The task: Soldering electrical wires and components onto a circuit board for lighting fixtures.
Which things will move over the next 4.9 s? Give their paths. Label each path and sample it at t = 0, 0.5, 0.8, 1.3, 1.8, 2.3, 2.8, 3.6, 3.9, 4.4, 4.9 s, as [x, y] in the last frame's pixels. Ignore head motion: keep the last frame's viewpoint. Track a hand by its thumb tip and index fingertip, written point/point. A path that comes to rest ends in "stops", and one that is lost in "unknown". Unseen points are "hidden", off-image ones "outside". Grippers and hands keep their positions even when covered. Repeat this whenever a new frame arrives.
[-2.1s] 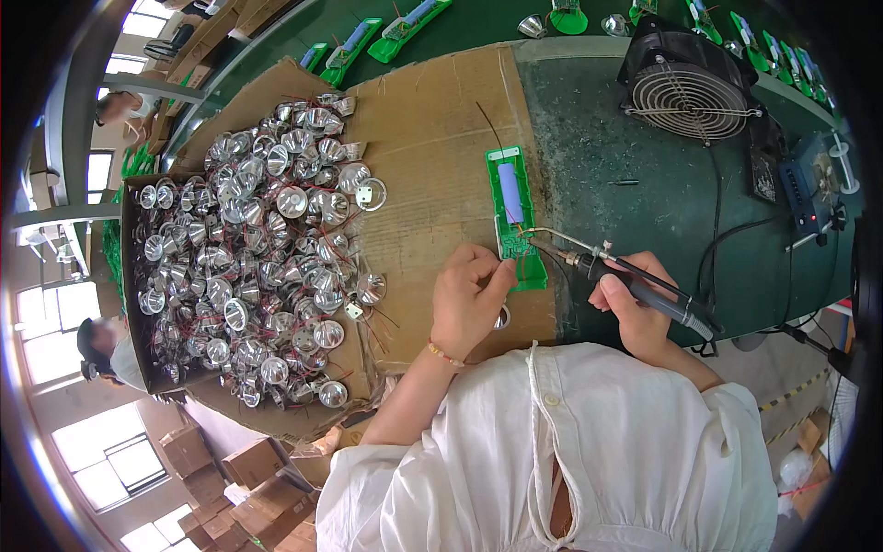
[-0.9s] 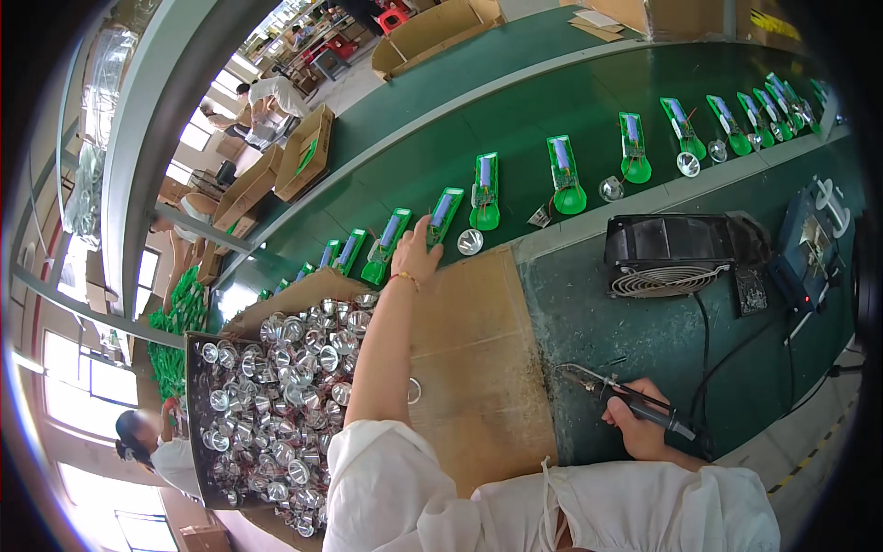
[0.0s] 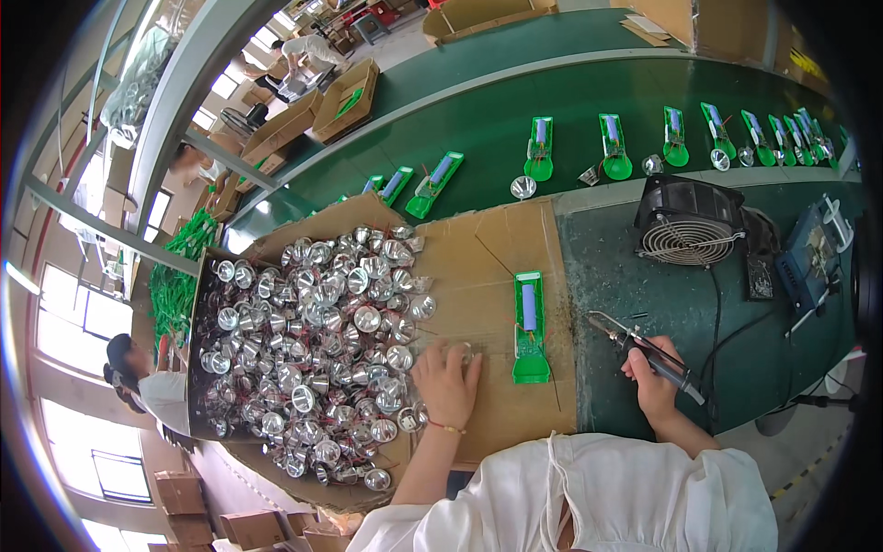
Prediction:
soldering iron with solder feeder: [657, 362] [658, 366] [659, 368] [629, 388] [626, 383] [633, 382] [622, 381] [629, 379] [653, 366] [653, 359] [654, 354]
green lamp housing with battery: [530, 327] [530, 327] [530, 327] [530, 327] [530, 327] [530, 327] [530, 327] [530, 327] [531, 322] [554, 171] [554, 171]
green lamp housing with battery: [435, 185] [435, 185] [435, 185] [435, 185] [435, 185] [435, 185] [435, 185] [435, 185] [435, 185] [435, 185] [518, 288]
silver reflector cup with wires: [464, 355] [470, 370] [475, 379] [507, 395] [515, 395] [514, 394] hidden hidden [529, 386] [528, 195] [528, 195]
left hand: [475, 358]/[460, 339] [488, 365]/[479, 359] [475, 355]/[475, 343] [516, 365]/[514, 368] [526, 369]/[520, 371] [525, 369]/[520, 371] [519, 357]/[514, 364] [516, 356]/[510, 366] [518, 371]/[513, 378] [470, 179]/[453, 158] [521, 334]/[502, 300]

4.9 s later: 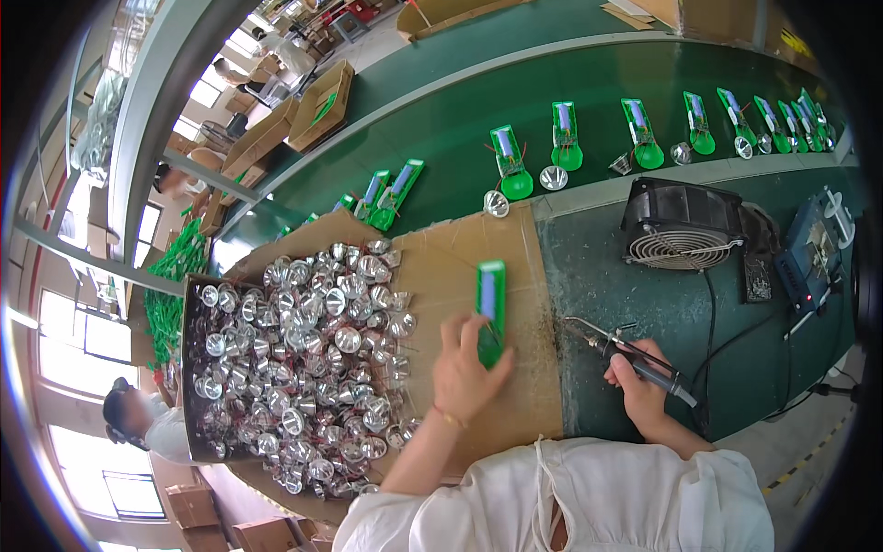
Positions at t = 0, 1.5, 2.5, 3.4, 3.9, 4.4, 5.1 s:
soldering iron with solder feeder: [642, 366] [648, 389] [608, 411] [623, 412] [612, 414] [622, 410] [646, 383]
green lamp housing with battery: [490, 312] [512, 361] [512, 361] [512, 361] [512, 361] [512, 361] [507, 267]
left hand: [503, 349]/[481, 316] [461, 377]/[457, 369] [505, 389]/[501, 393] [500, 408]/[489, 399] [514, 392]/[508, 393] [511, 392]/[505, 393] [497, 296]/[495, 303]
right hand: [614, 355]/[619, 352] [617, 373]/[622, 367] [572, 405]/[578, 395] [589, 403]/[594, 393] [579, 407]/[584, 399] [589, 401]/[594, 392] [618, 370]/[623, 364]

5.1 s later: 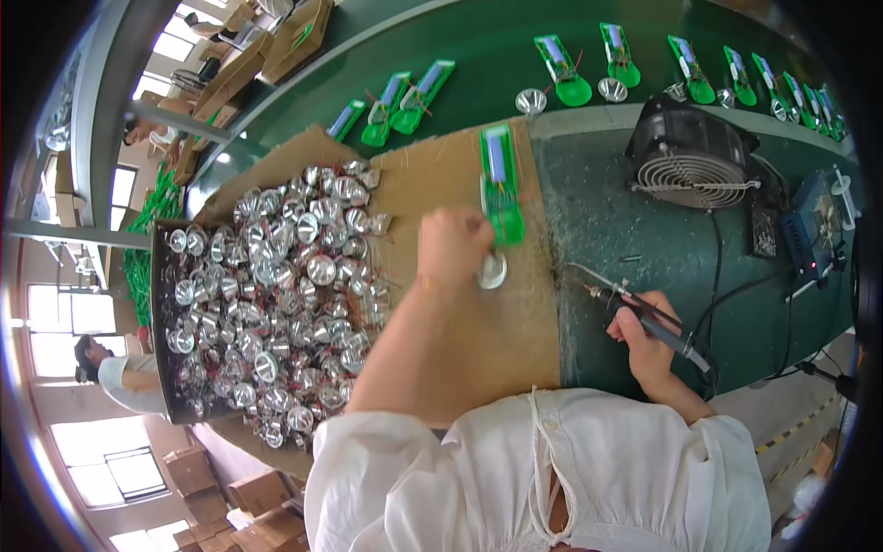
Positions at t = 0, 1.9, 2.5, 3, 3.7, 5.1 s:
soldering iron with solder feeder: [651, 326] [613, 359] [605, 347] [621, 352] [619, 356] [626, 350]
green lamp housing with battery: [501, 185] [534, 84] stops
silver reflector cup with wires: [491, 269] [500, 124] stops
left hand: [487, 220]/[484, 228] [476, 326]/[476, 326] [488, 318]/[484, 320] [472, 321]/[473, 319] [485, 334]/[481, 328] [486, 325]/[478, 319]
right hand: [622, 309]/[626, 302] [573, 351]/[581, 337] [565, 336]/[572, 328] [585, 338]/[590, 326] [581, 345]/[587, 334] [588, 335]/[595, 324]

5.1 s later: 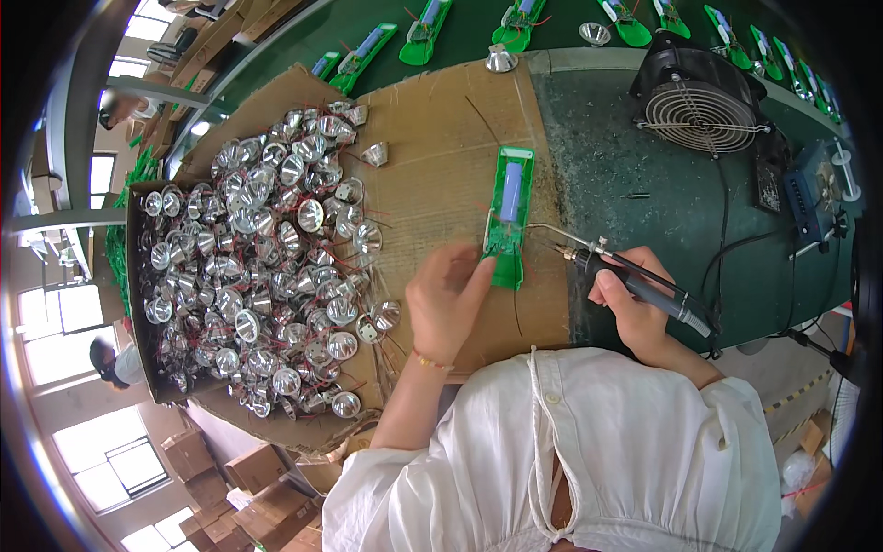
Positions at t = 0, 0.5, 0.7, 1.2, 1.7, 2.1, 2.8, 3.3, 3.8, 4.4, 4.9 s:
soldering iron with solder feeder: [642, 290] [652, 266] [648, 262] [650, 256] [650, 260] [655, 265] [647, 276] [644, 281] [642, 285] [621, 268] [623, 265]
green lamp housing with battery: [508, 217] [455, 57] [490, 16] stops
green lamp housing with battery: [426, 28] [426, 28] [435, 14] [445, 92] [494, 189] stops
silver reflector cup with wires: hidden [452, 117] [482, 38] stops
silver reflector cup with wires: [375, 155] hidden hidden hidden [375, 165] [433, 228] [425, 307] hidden hidden [485, 276] [483, 276]
left hand: [488, 264]/[479, 258] [440, 95]/[435, 104] [435, 20]/[422, 21] [426, 131]/[425, 143] [367, 134]/[350, 168] [434, 205]/[437, 202] [392, 328]/[401, 310] [474, 289]/[471, 284] [470, 279]/[465, 274] [486, 241]/[480, 243] [484, 240]/[479, 246]
right hand: [601, 272]/[607, 262] [617, 246]/[621, 242] [614, 247]/[619, 242] [617, 240]/[621, 237] [618, 241]/[624, 240] [617, 245]/[621, 240] [610, 261]/[616, 251] unknown

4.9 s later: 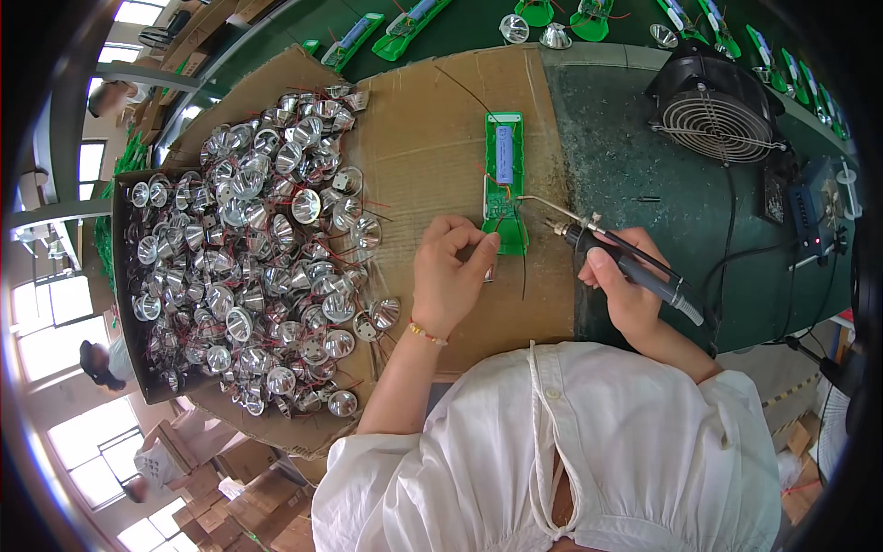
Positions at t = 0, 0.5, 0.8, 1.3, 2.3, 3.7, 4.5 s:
soldering iron with solder feeder: [635, 270] [635, 269] [630, 268] [622, 264] [671, 269] [666, 249] [635, 296]
silver reflector cup with wires: [488, 273] [492, 273] hidden hidden [514, 36] stops
left hand: [491, 236]/[485, 241] [494, 237]/[486, 240] [490, 223]/[483, 230] [489, 223]/[480, 232] [473, 216]/[471, 223] [415, 225]/[385, 214] [495, 264]/[489, 269]
right hand: [595, 250]/[599, 242] [596, 250]/[601, 241] [591, 250]/[596, 240] [580, 246]/[586, 240] [635, 244]/[638, 237] [641, 232]/[641, 225] [597, 287]/[602, 275]

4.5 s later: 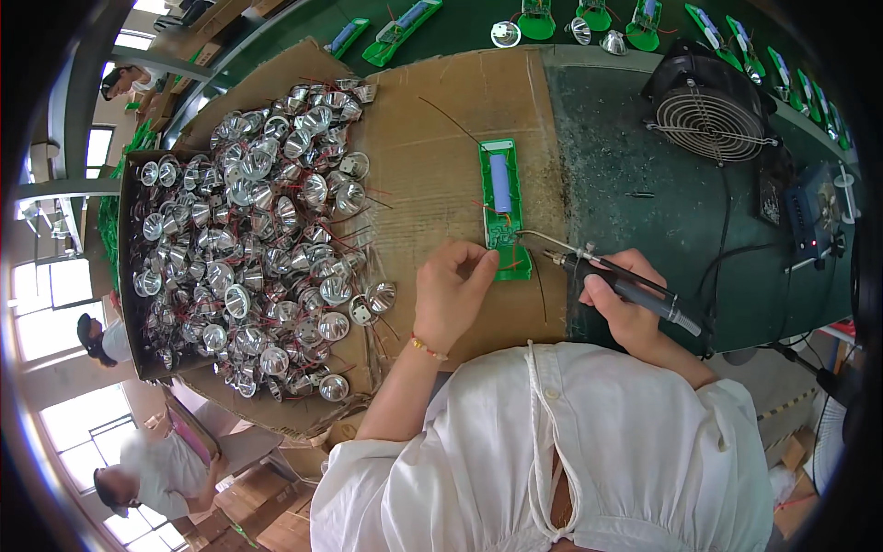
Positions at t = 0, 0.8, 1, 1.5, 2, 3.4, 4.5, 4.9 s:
soldering iron with solder feeder: [628, 287] [636, 285] [637, 285] [632, 288] [630, 291] [626, 287] [656, 287] [668, 270]
green lamp housing with battery: [504, 210] [504, 210] [504, 210] [504, 210] [504, 210] [504, 210] [504, 210] [503, 175]
silver reflector cup with wires: hidden hidden hidden hidden hidden hidden [482, 317] [484, 265]
left hand: [490, 253]/[485, 259] [494, 254]/[486, 260] [492, 255]/[482, 259] [500, 262]/[491, 263] [507, 259]/[499, 262] [495, 251]/[484, 254] [499, 253]/[486, 256] [489, 214]/[481, 223]
right hand: [590, 277]/[595, 267] [595, 266]/[599, 259] [598, 267]/[602, 259] [594, 274]/[598, 264] [591, 276]/[597, 270] [588, 273]/[593, 266] [618, 267]/[621, 260] [634, 249]/[638, 244]

